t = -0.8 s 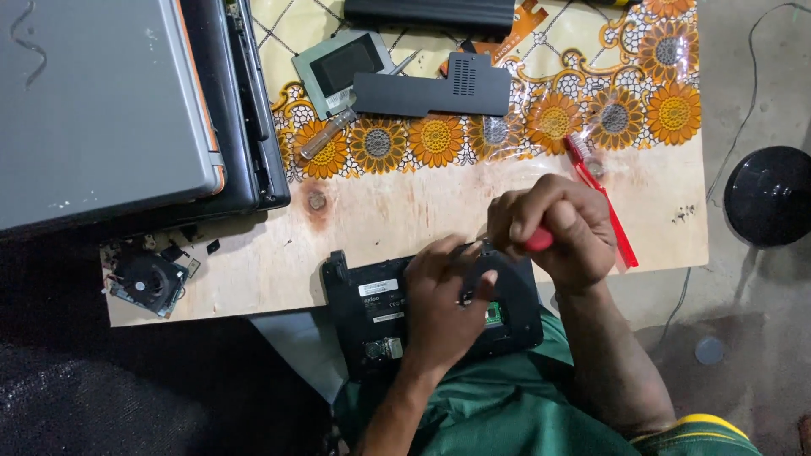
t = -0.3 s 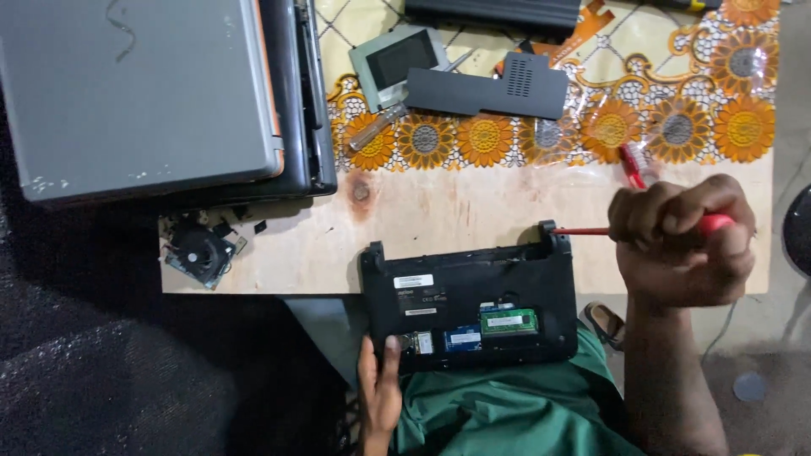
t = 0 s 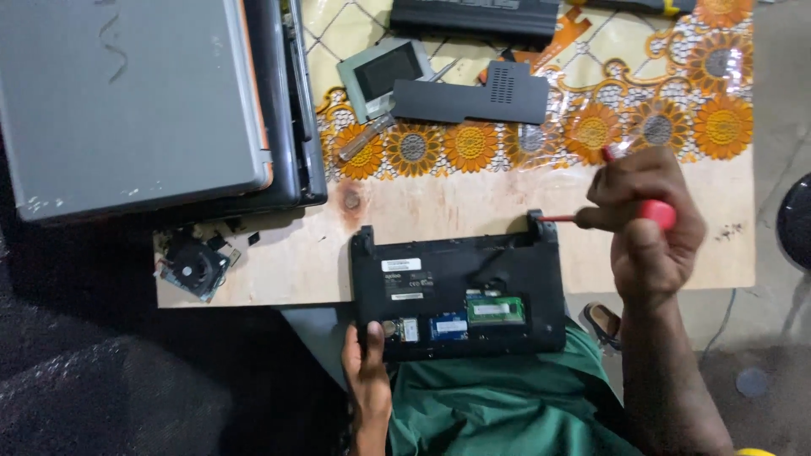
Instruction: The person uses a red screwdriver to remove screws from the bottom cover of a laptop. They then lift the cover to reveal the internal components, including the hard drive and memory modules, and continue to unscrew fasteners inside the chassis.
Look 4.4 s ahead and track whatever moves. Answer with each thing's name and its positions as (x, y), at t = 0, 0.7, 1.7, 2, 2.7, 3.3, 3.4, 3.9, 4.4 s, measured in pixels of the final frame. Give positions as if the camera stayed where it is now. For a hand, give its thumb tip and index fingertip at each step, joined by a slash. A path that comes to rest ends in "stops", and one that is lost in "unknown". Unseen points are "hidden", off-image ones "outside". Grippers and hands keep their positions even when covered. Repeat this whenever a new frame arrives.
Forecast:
red screwdriver: (611, 218) (580, 174) (575, 153) (581, 165) (568, 152) (582, 118) (583, 118) (599, 109) (587, 143)
small black laptop: (457, 293) (452, 262) stops
left hand: (372, 325)/(367, 317) (369, 315)/(358, 308) (587, 182)/(575, 131) (606, 165)/(590, 148) (559, 184)/(546, 184) (570, 161)/(595, 129) (557, 170)/(582, 139) (569, 172)/(566, 152) (528, 185)/(558, 165)
right hand: (637, 223)/(607, 203) (567, 207)/(610, 164) (612, 151)/(561, 156) (570, 155)/(597, 135) (610, 168)/(581, 186) (623, 128)/(591, 148) (636, 118)/(595, 152) (597, 135)/(597, 131) (585, 190)/(579, 168)

